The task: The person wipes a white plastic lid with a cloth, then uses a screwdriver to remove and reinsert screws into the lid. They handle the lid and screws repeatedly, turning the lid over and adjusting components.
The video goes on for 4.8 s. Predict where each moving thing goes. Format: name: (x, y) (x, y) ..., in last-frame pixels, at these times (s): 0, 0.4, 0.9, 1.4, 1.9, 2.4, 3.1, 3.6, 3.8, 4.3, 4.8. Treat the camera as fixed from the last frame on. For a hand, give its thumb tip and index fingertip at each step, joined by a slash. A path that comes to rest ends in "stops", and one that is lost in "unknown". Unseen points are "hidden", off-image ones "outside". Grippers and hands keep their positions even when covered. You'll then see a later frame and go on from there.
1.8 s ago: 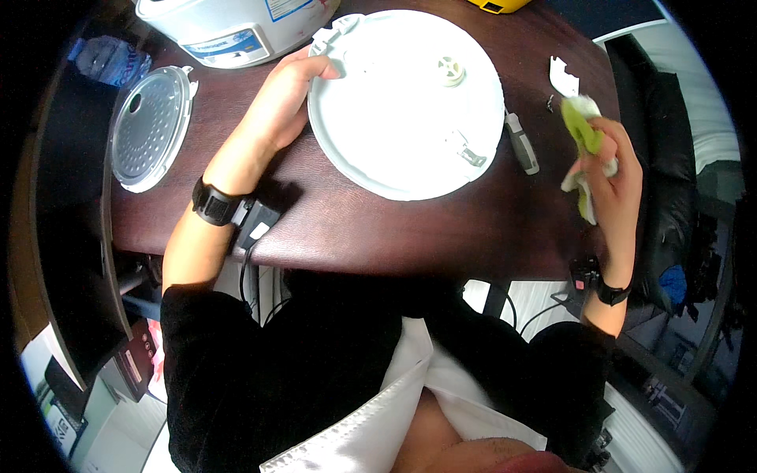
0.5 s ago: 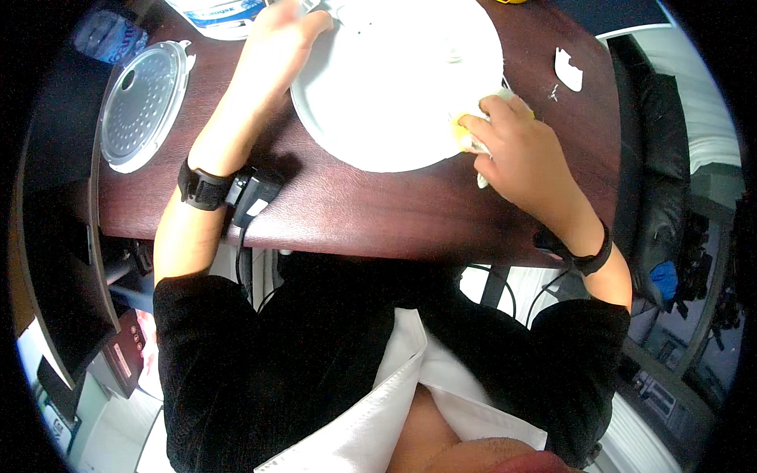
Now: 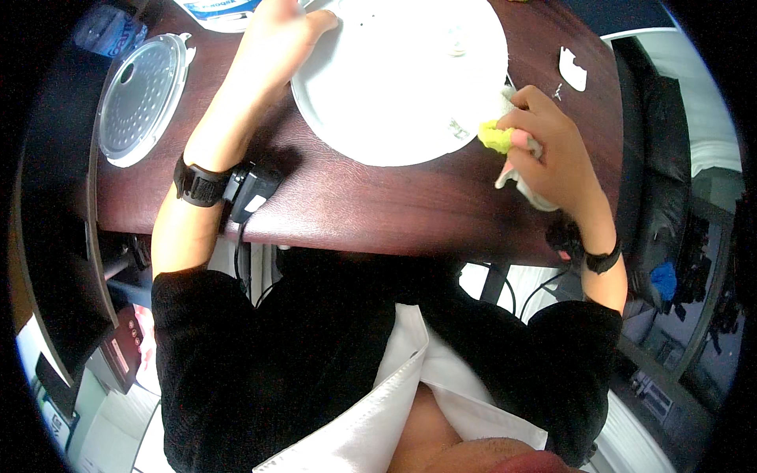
round white plastic lid: (400, 65) (399, 67) (396, 59) (401, 56) (400, 46) (404, 50) (396, 44) (388, 39) stops
yellow-green and white cloth: (513, 144) (472, 142) (513, 149) (475, 135) (511, 153) (454, 142) (445, 124) (477, 119) (449, 118) (448, 124) (484, 111)
left hand: (338, 15)/outside (336, 17)/outside (324, 14)/outside (323, 15)/outside (316, 8)/outside (321, 13)/outside (303, 9)/outside (296, 4)/outside stops
right hand: (505, 142)/(498, 124) (462, 167)/(459, 146) (493, 154)/(504, 127) (465, 145)/(469, 130) (508, 158)/(503, 133) (455, 156)/(441, 127) (437, 137)/(422, 108) (472, 123)/(472, 101) (444, 131)/(439, 110) (447, 132)/(429, 104) (489, 119)/(473, 93)

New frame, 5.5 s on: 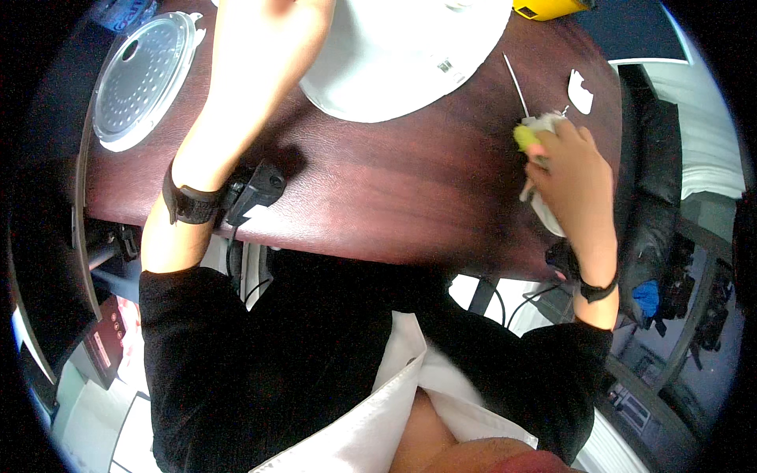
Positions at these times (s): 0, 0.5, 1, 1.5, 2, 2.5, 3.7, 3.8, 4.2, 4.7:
round white plastic lid: (402, 33) (413, 57) (419, 57) (420, 60) (425, 58) (424, 58) (429, 68) stops
yellow-green and white cloth: (539, 166) (595, 201) (600, 188) stops
small metal screw: hidden hidden hidden hidden hidden (600, 96) (407, 24) (412, 23) (408, 30) hidden
left hand: outside (334, 9)/(342, 1) (354, 15)/outside (354, 19)/(355, 6) (363, 17)/(368, 10) (368, 19)/(370, 10) (387, 29)/(383, 15) (389, 30)/(385, 16) (390, 28)/(386, 15) (396, 35)/(392, 11)
right hand: (537, 159)/(546, 144) (595, 188)/(605, 171) (589, 145)/(593, 137) (593, 119)/(591, 113) (589, 118)/(591, 115) (606, 96)/(607, 98) (408, 20)/(420, 18) (414, 23)/(426, 19) (412, 29)/(427, 26) (405, 30)/(429, 39)

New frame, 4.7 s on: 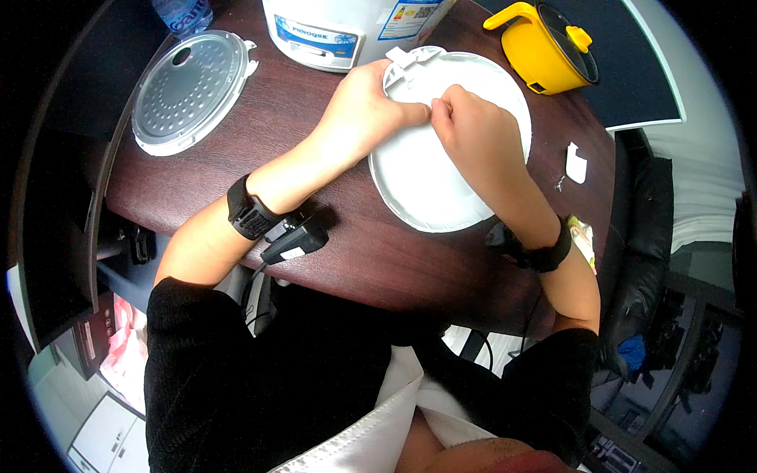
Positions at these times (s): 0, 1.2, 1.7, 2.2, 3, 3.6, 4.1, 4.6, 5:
round white plastic lid: (448, 141) (450, 142) (452, 142) (492, 139) (549, 152) (552, 156) (555, 158) stops
small metal screw: hidden (428, 105) (443, 104) (497, 108) (557, 124) (557, 129) (561, 132) hidden hidden
left hand: (425, 108)/(422, 82) (420, 100)/(418, 80) (425, 103)/(423, 87) (486, 104)/(483, 83) (557, 117)/(549, 94) (559, 123)/(552, 102) (562, 125)/(555, 104) (565, 129)/(562, 104) (573, 129)/(568, 105)
right hand: (433, 104)/(451, 114) (432, 107)/(443, 99) (447, 114)/(456, 112) (504, 113)/(510, 118) (555, 134)/(562, 145) (561, 134)/(559, 146) (561, 143)/(561, 155) (548, 134)/(528, 150) (554, 135)/(549, 145)

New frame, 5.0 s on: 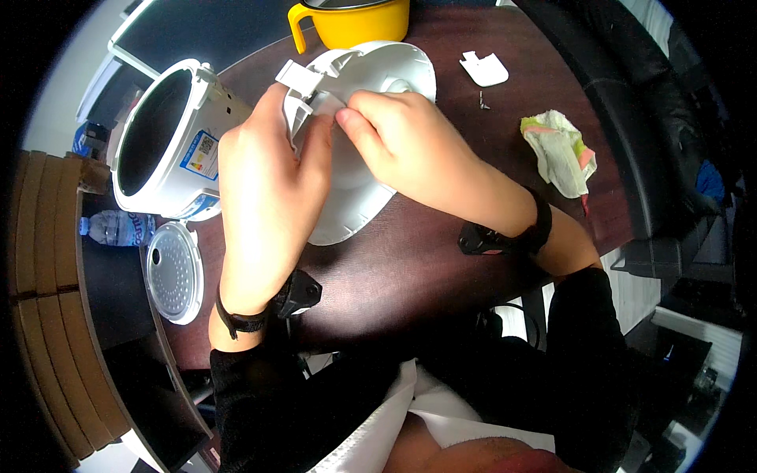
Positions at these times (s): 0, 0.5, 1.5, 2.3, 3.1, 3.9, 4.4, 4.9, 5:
round white plastic lid: (351, 142) (356, 143) (357, 146) (354, 148) (353, 148) (353, 144) (353, 143) (358, 122) (364, 119)
left hand: (327, 112)/(307, 100) (332, 118)/(312, 111) (329, 124)/(311, 117) (324, 120)/(309, 118) (322, 121)/(308, 111) (316, 122)/(305, 102) (317, 122)/(306, 105) (336, 130)/(325, 116) (341, 130)/(334, 114)
right hand: (341, 122)/(359, 125) (346, 108)/(367, 122) (344, 118)/(364, 128) (348, 130)/(366, 114) (362, 133)/(365, 121) (502, 63)/(499, 60) (495, 91)/(488, 85) (512, 93)/(503, 91) (513, 93)/(505, 91)

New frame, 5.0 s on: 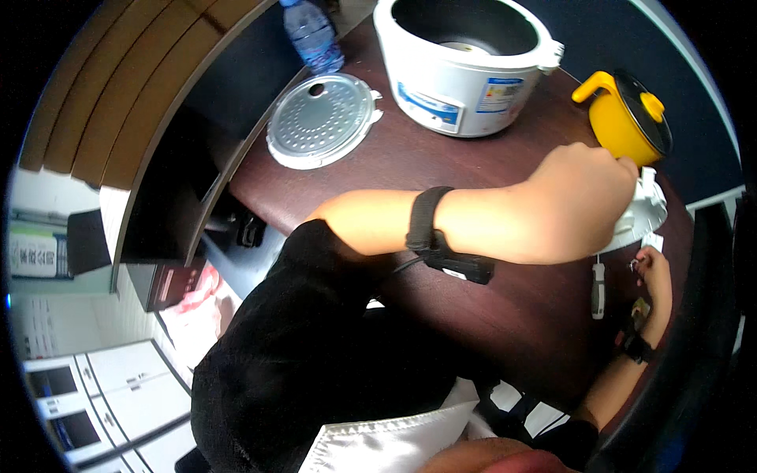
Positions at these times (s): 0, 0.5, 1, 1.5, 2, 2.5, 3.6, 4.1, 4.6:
round white plastic lid: (620, 213) (607, 216) (610, 223) (610, 226) (604, 225) (607, 228) stops
small metal screw: (633, 264) (635, 260) (662, 245) (652, 236) (639, 223) (638, 226) (639, 228) (644, 232) (643, 236)
right hand: (644, 267)/(642, 262) (638, 259)/(638, 262) (656, 241)/(656, 242) (610, 216)/(612, 205) (610, 211)/(614, 205) (609, 212)/(612, 209) (610, 218)/(598, 220) (610, 221)/(595, 232) (607, 221)/(614, 228)

